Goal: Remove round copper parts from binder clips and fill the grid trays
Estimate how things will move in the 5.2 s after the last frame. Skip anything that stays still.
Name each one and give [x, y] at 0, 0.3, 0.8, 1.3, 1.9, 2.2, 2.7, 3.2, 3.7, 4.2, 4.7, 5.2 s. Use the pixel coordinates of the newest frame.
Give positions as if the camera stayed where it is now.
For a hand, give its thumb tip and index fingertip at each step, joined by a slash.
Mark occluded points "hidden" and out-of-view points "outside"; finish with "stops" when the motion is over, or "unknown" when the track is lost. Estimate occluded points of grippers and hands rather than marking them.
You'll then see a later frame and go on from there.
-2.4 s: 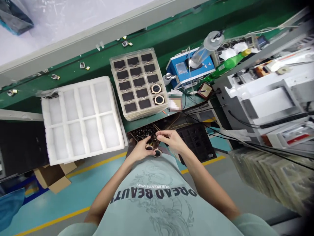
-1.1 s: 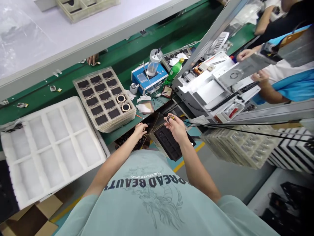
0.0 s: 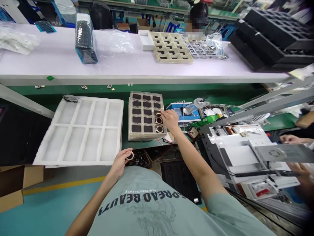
round copper ring part: [130, 155] [135, 149] [135, 142] [137, 134] [158, 105] [157, 106] [156, 104] [158, 100] stops
round copper ring part: [71, 99] [71, 99] [71, 99] [71, 99] [73, 99] [68, 100] [110, 138] [149, 138] [158, 145] [153, 144] [140, 142] [150, 150]
black binder clip: [74, 100] [74, 100] [74, 100] [74, 100] [75, 100] [71, 100] [112, 142] [153, 141] [162, 148] [151, 151] [143, 156] hidden
left hand: [132, 152]/[132, 150] [136, 146]/[136, 143] [132, 140]/[132, 138] [133, 134]/[135, 133] [68, 96]/[70, 97] [65, 101]/[66, 101] [109, 136]/[106, 137] [152, 142]/[150, 132] [163, 150]/[162, 137] [164, 145]/[161, 142] [150, 140]/[148, 141] [160, 147]/[158, 147]
right hand: [162, 114]/[160, 113] [160, 112]/[159, 114] [161, 114]/[159, 115] [139, 140]/[133, 136] [160, 102]/[159, 102] [157, 103]/[157, 102] [157, 105]/[155, 104] [159, 137]/[156, 134] [175, 144]/[171, 141] [150, 157]/[152, 162] [145, 161]/[146, 162] [161, 158]/[160, 157]

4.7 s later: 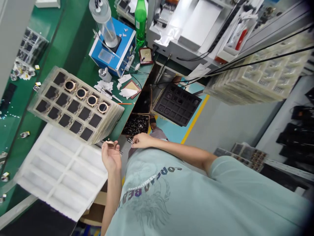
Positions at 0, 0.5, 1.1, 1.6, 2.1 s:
round copper ring part: [110, 143] [129, 133] [129, 126] [43, 101] [53, 104]
empty white foam tray: [63, 172] [63, 172] [63, 172] [62, 195] [70, 192]
left hand: [107, 142]/[109, 143] [127, 126]/[127, 127] [130, 117]/[131, 117] [92, 190]/[85, 194] [99, 193]/[101, 198]
right hand: [131, 147]/[134, 145] [144, 123]/[143, 123] [135, 127]/[129, 123] [62, 90]/[58, 91] [62, 94]/[66, 94]

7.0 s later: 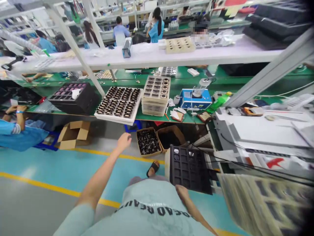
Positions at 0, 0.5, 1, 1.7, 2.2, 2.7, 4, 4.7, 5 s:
round copper ring part: hidden hidden hidden hidden hidden hidden [130, 120] [173, 119] [190, 117]
round copper ring part: hidden hidden [129, 94] [146, 91] [147, 101] [143, 105] [136, 112] [163, 112] [157, 109]
bunch of black binder clips: hidden hidden [131, 98] [143, 98] [142, 108] [136, 110] hidden hidden hidden
left hand: [130, 138]/[132, 136] [127, 114]/[128, 114] [128, 97]/[131, 102] [145, 96]/[144, 97] [145, 106]/[144, 108] [141, 111]/[138, 110] [135, 118]/[134, 117] [166, 115]/[164, 115] [172, 115]/[170, 114]
right hand: [172, 176]/[171, 178] [169, 144]/[170, 145] [134, 100]/[134, 106] [144, 104]/[147, 104] [138, 113]/[139, 119] [151, 126]/[154, 127] [144, 119]/[148, 120] [168, 117]/[172, 115] [188, 111]/[190, 113]

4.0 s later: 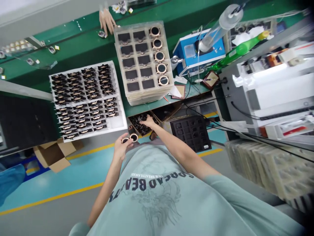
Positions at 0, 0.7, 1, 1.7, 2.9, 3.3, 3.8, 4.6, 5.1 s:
round copper ring part: [126, 140] [180, 113] [209, 111] [149, 80] [147, 84] stops
round copper ring part: [133, 137] [167, 114] [159, 117] [139, 125] [144, 81] [141, 77] [142, 76] [146, 71] [146, 71]
round copper ring part: hidden hidden hidden hidden hidden hidden [105, 116] [147, 117] [153, 116]
bunch of black binder clips: hidden hidden hidden hidden [109, 117] [109, 117] [106, 115] [147, 116] [144, 116]
left hand: [134, 139]/[128, 134] [170, 113]/[166, 113] [175, 106]/[172, 104] [142, 123]/[142, 122] [115, 119]/[115, 115] [109, 120]/[113, 118] [108, 118]/[108, 117] [148, 121]/[144, 111] [152, 119]/[145, 110]
right hand: [139, 123]/[142, 118] [176, 116]/[179, 110] [213, 109]/[208, 105] [148, 79]/[145, 77] [145, 80]/[140, 73] [145, 79]/[143, 76] [145, 78]/[143, 78] [152, 123]/[150, 122] [152, 136]/[151, 128]

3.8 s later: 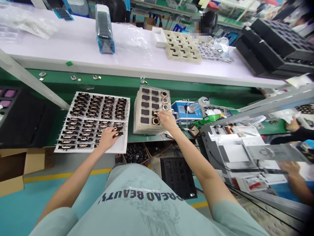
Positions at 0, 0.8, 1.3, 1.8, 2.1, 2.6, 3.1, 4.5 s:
round copper ring part: hidden hidden hidden hidden hidden [145, 161] hidden [200, 151]
round copper ring part: [117, 133] [158, 143] [162, 143] [152, 141] [139, 144] [153, 169] hidden hidden
bunch of black binder clips: [118, 132] [158, 142] [155, 142] [144, 140] [133, 143] [150, 160] [153, 164] hidden
left hand: [119, 136]/[119, 135] [159, 146]/[156, 137] [162, 145]/[156, 137] [150, 144]/[146, 141] [138, 147]/[132, 141] [151, 168]/[149, 156] unknown
right hand: [159, 115]/[156, 115] [162, 148]/[158, 148] [158, 160]/[157, 153] [150, 163]/[152, 166] [148, 154]/[150, 153] [158, 157]/[155, 157] [154, 161]/[153, 163] [206, 149]/[199, 146]

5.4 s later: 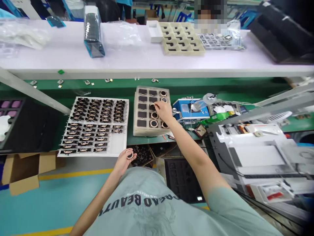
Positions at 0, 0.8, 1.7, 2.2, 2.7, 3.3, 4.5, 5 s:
round copper ring part: [130, 155] [137, 136] hidden hidden hidden [159, 121] [153, 100] [153, 97]
left hand: [133, 151]/[132, 150] [135, 135]/[138, 136] [122, 135]/[119, 128] unknown
right hand: [155, 106]/[153, 105] [138, 142]/[134, 140] [160, 178]/[158, 183] [149, 162]/[149, 160] [153, 158]/[151, 158] [161, 120]/[161, 119] [153, 101]/[154, 100] [147, 148]/[147, 146]

